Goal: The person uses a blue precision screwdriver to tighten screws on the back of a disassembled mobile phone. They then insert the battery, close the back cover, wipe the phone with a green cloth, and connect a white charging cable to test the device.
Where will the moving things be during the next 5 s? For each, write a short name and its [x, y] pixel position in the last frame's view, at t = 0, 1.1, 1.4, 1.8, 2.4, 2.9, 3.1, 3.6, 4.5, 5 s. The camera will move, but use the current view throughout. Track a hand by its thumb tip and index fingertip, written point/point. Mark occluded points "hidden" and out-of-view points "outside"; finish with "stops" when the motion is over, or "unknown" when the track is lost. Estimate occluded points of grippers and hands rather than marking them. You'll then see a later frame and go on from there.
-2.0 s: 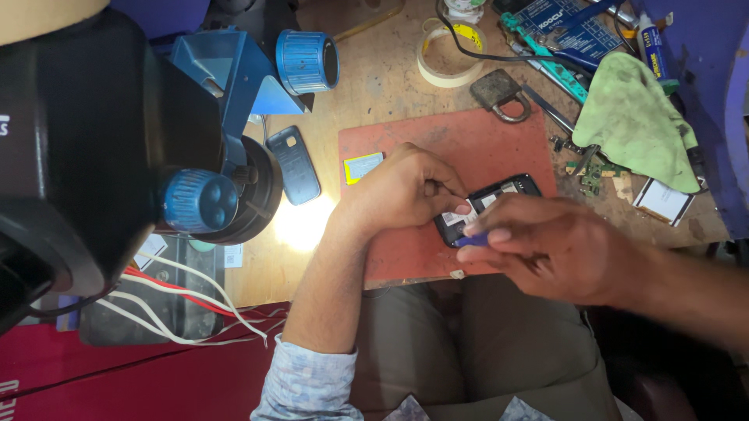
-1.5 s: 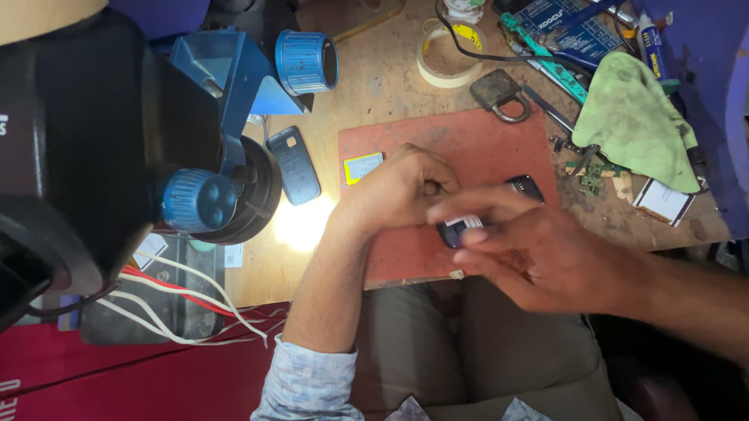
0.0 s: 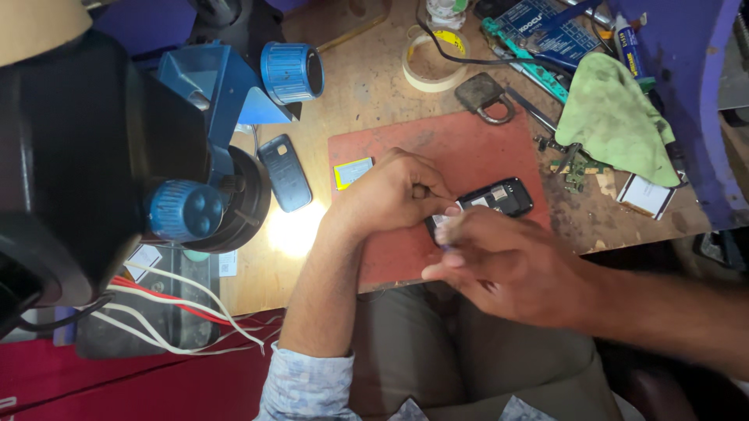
black keypad mobile phone: [482, 205] [475, 215] [480, 224] [441, 239] [326, 333] [303, 343] [298, 339] [306, 334] [397, 355] [399, 370]
blue precision screwdriver: [451, 249] [532, 142] [624, 98] [562, 95] [587, 117] stops
yellow and grey phone battery: [353, 173] [353, 173] [353, 173] [353, 173] [353, 173] [353, 173] [353, 173] [354, 177] [406, 378] [404, 389]
green cloth: [612, 119] [612, 119] [612, 119] [612, 119] [612, 119] [579, 139] [591, 166] stops
perforated metal tweezers: [532, 111] [532, 111] [532, 111] [532, 111] [532, 111] [535, 133] [538, 144] [549, 176] stops
left hand: [448, 209]/[450, 202] [448, 207]/[443, 200] [471, 274]/[444, 199] [434, 264]/[406, 222] [275, 312]/[315, 268] [249, 325]/[292, 281] [240, 325]/[280, 276] [252, 319]/[304, 282] [360, 334]/[396, 325] [365, 355]/[402, 357]
right hand: [448, 271]/[430, 262] [507, 165]/[561, 140] [611, 98]/[638, 85] [594, 187]/[567, 166] [620, 153]/[617, 147] [566, 165]/[566, 152] [501, 185]/[501, 157] [356, 194]/[347, 173] [421, 401]/[411, 386] [408, 408]/[396, 387]

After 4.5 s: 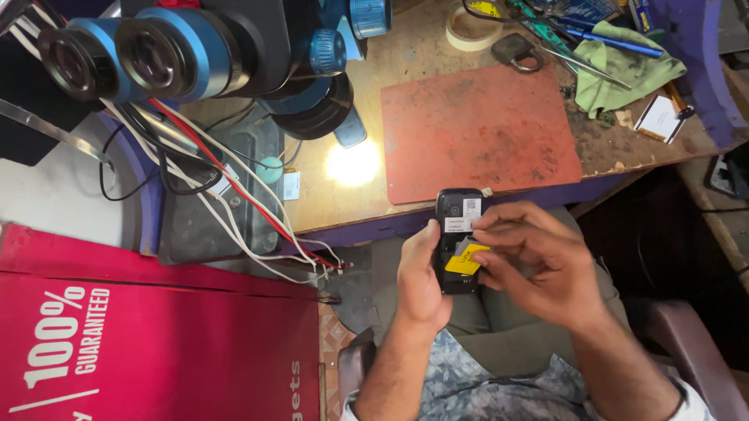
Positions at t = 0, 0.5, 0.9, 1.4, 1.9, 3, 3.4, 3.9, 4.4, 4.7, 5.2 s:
black keypad mobile phone: [458, 239] [463, 243] [456, 244] [469, 234] [480, 227] [485, 234] stops
left hand: [425, 220]/[456, 214] [432, 232]/[465, 233] [426, 231]/[452, 229] [426, 227]/[453, 192] [461, 232]/[462, 208] [460, 237]/[466, 211] [463, 238]/[467, 227] stops
right hand: [486, 259]/[481, 236] [475, 264]/[468, 234] [466, 266]/[459, 239] [470, 272]/[478, 230] [503, 251]/[489, 223] [505, 255]/[492, 229] [506, 258]/[492, 229] stops

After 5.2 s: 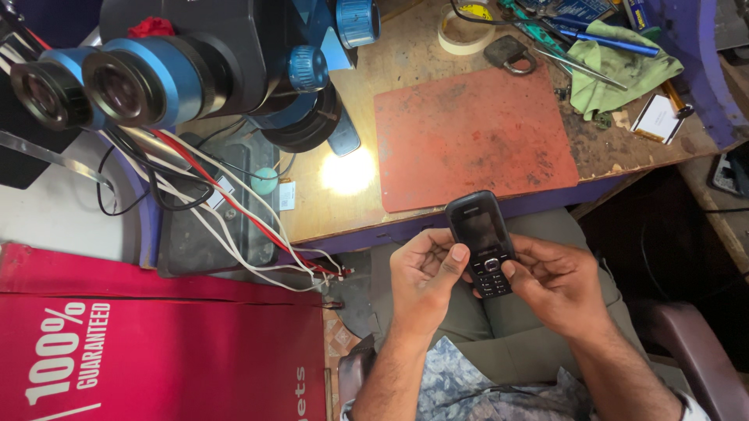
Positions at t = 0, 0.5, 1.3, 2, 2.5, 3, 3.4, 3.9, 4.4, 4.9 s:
black keypad mobile phone: [483, 243] [484, 244] [482, 241] [471, 227] [447, 171] [450, 172] [437, 172] [438, 175] [443, 172] [445, 170]
green cloth: [616, 70] [616, 70] [616, 70] [616, 70] [585, 82] [634, 17] [489, 120] [490, 129] [493, 128] [496, 132]
left hand: [462, 247]/[466, 238] [463, 246]/[466, 238] [461, 242]/[467, 236] [462, 234]/[458, 206] [428, 178]/[427, 155] [462, 194]/[427, 157] [448, 193]/[424, 154] [448, 200]/[427, 158] [451, 196]/[424, 159] [455, 195]/[425, 160]
right hand: [507, 266]/[492, 237] [506, 267]/[491, 237] [504, 264]/[489, 234] [520, 225]/[511, 210] [601, 47]/[607, 47] [665, 4]/[664, 7] [456, 181]/[444, 160] [448, 203]/[435, 155] [454, 219]/[444, 162] [461, 226]/[459, 166]

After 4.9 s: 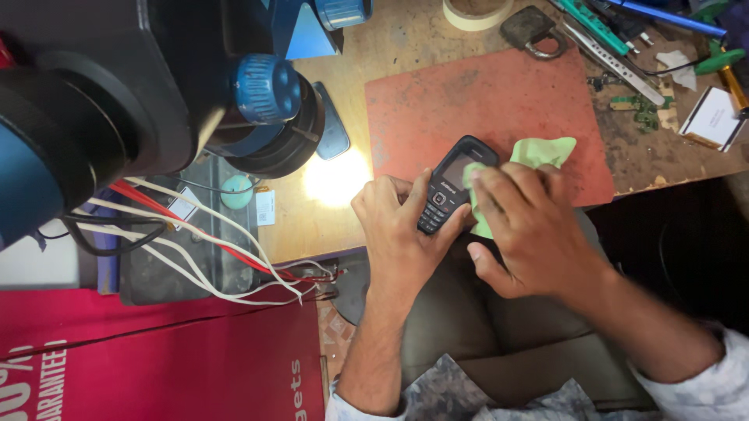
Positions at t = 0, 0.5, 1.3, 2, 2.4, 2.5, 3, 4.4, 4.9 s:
green cloth: [529, 161] [538, 170] [536, 172] [547, 172] [544, 177] [541, 180] [543, 179] [486, 188] [475, 166]
right hand: [470, 253]/[470, 181] [468, 237]/[473, 185] [468, 230]/[461, 184] [465, 224]/[460, 174] [463, 238]/[478, 173] [464, 250]/[467, 190] [465, 248]/[460, 185] [469, 231]/[474, 165] [461, 208]/[474, 137]

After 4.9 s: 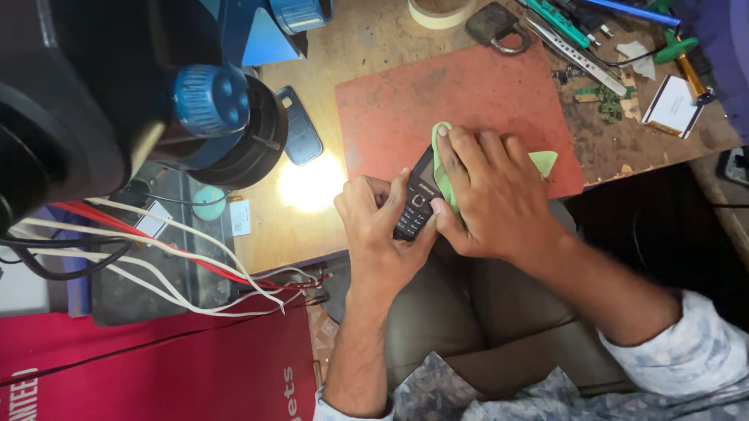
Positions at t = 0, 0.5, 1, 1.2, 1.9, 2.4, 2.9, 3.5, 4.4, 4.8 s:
black keypad mobile phone: [421, 191] [431, 187] [455, 207] [485, 218] [512, 255] [508, 257] [515, 274] [517, 258] [477, 250] [488, 230]
green cloth: [447, 164] [495, 192] [583, 161] [604, 163] [556, 206] [561, 208] [541, 219] [616, 201] [452, 201] [470, 185]
left hand: [435, 217]/[408, 170] [439, 214]/[406, 166] [468, 239]/[428, 185] [499, 257]/[457, 202] [540, 280]/[519, 238] [537, 287]/[513, 254] [546, 294]/[524, 264] [546, 294]/[522, 257] [465, 244]/[484, 215] [465, 228]/[493, 224]
right hand: [438, 205]/[447, 134] [496, 191]/[499, 173] [595, 142]/[603, 148] [618, 137]/[632, 142] [528, 218]/[527, 196] [533, 222]/[524, 206] [521, 240]/[528, 218] [600, 194]/[579, 173] [516, 238]/[525, 223] [657, 308]/[658, 295]

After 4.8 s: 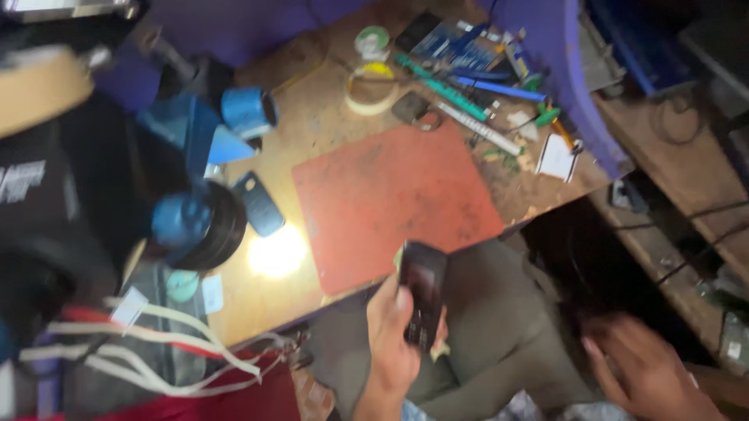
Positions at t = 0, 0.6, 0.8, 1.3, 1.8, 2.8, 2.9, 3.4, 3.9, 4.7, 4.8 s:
black keypad mobile phone: [421, 292] [574, 190] outside hidden hidden hidden hidden hidden hidden hidden hidden
green cloth: [401, 255] [648, 206] outside hidden hidden hidden hidden hidden hidden hidden hidden
left hand: [400, 295]/[428, 286] [616, 222]/[599, 189] outside unknown
right hand: [585, 337]/[584, 324] [627, 357]/[632, 355] [704, 414]/[708, 417] unknown

